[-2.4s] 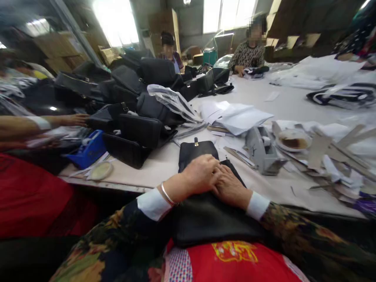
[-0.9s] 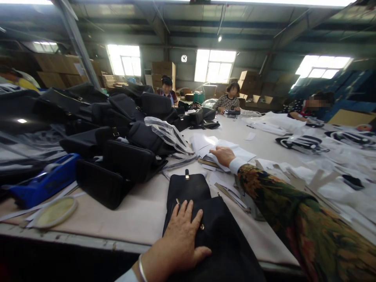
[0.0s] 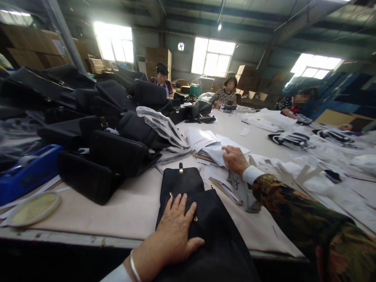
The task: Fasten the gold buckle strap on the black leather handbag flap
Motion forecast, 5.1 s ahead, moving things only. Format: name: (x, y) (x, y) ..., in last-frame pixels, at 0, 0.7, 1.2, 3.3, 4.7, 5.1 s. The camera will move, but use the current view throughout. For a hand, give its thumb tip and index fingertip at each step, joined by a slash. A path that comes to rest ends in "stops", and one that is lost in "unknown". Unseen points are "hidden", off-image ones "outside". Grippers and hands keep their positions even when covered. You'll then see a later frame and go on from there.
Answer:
white tissue paper sheet: (223, 149) (226, 150) (223, 149) (200, 208) (196, 200) (194, 206)
left hand: (205, 243)/(196, 204) (203, 242)/(196, 203) (203, 241)/(196, 203) (180, 204)/(174, 186) (219, 210)/(210, 201) (210, 224)/(202, 198)
right hand: (225, 158)/(223, 159) (227, 156)/(228, 155) (228, 155)/(228, 156) (217, 182)/(216, 179) (192, 230)/(182, 216) (206, 214)/(201, 197)

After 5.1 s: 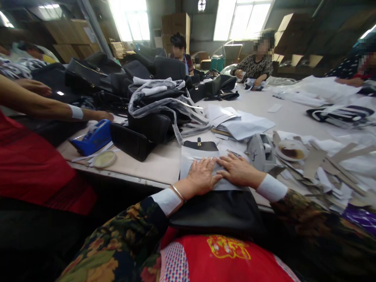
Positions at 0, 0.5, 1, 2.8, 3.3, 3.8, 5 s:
white tissue paper sheet: (209, 168) (206, 168) (208, 171) hidden (210, 168) (209, 170) (211, 180)
small white padding roll: hidden hidden hidden hidden hidden (241, 147) (203, 161)
left hand: (221, 178)/(216, 161) (223, 188)/(217, 169) (224, 189)/(217, 167) unknown
right hand: (219, 173)/(215, 161) (213, 173)/(211, 161) (201, 149)/(202, 145) unknown

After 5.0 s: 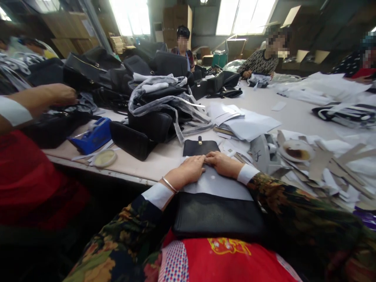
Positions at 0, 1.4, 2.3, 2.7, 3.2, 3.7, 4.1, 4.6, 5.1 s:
white tissue paper sheet: (214, 180) (207, 178) (218, 176) (218, 184) (213, 187) (209, 187) (210, 186) (203, 185) (210, 186)
left hand: (206, 170)/(206, 159) (205, 170)/(208, 162) (205, 169)/(209, 161) (206, 171)/(209, 164) (200, 179)/(205, 169) (202, 179)/(203, 171) (197, 178)/(201, 169) (196, 181)/(190, 171) (196, 182)/(186, 167)
right hand: (211, 163)/(203, 163) (208, 175)/(208, 161) (202, 144)/(209, 140) (208, 160)/(204, 161) (216, 172)/(211, 169) (217, 175)/(207, 169) (222, 172)/(213, 169) (215, 179)/(204, 174) (225, 174)/(214, 172)

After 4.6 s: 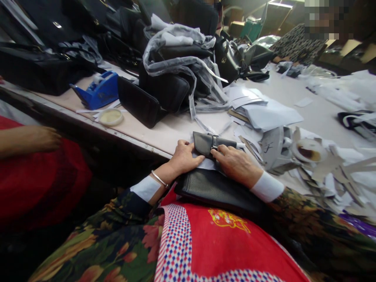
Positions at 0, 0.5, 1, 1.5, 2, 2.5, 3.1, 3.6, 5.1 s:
black leather handbag with gold buckle: (217, 180) (219, 179) (219, 178) (219, 177) (222, 179) (229, 178) (226, 179) (225, 179) (227, 180)
white tissue paper sheet: (208, 163) (215, 165) (213, 167) (213, 167) (223, 171) (235, 168) stops
left hand: (203, 158)/(198, 147) (202, 159)/(194, 143) (203, 158)/(194, 147) (199, 157)/(195, 146) (225, 167)/(225, 159) (227, 161)/(227, 163) (224, 155)/(223, 156) (225, 158)/(225, 160) (226, 153)/(222, 156)
right hand: (222, 159)/(212, 153) (233, 156)/(222, 153) (234, 163)/(223, 159) (226, 165)/(220, 162) (227, 161)/(227, 164) (246, 172)/(252, 160) (248, 175)/(244, 171) stops

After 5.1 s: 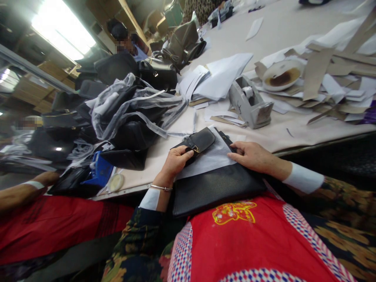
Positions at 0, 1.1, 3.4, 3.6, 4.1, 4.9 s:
left hand: (193, 153)/(195, 155) (201, 154)/(201, 158) (204, 156)/(202, 158) (204, 156)/(201, 160) (202, 156)/(200, 160) (201, 155)/(201, 157)
right hand: (229, 154)/(229, 150) (228, 153)/(229, 150) (213, 170)/(212, 169) (213, 170)/(212, 169) (214, 171)/(213, 169) (218, 169)/(215, 168)

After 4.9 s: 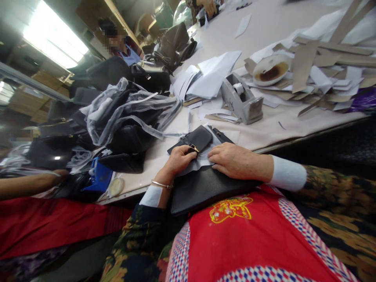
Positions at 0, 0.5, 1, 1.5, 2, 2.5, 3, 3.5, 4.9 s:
left hand: (196, 154)/(197, 156) (195, 154)/(195, 156) (196, 159)/(196, 162) (198, 155)/(196, 159) (195, 159)/(195, 158) (187, 155)/(185, 150) (191, 156)/(186, 148) (190, 157)/(189, 154) (187, 151)/(187, 150)
right hand: (213, 166)/(211, 165) (213, 167)/(211, 166) (213, 168)/(211, 167) (211, 166)/(209, 165) (214, 166)/(211, 167) (203, 130)/(203, 132) (200, 153)/(201, 152) (190, 154)/(187, 154) (171, 124)/(179, 121)

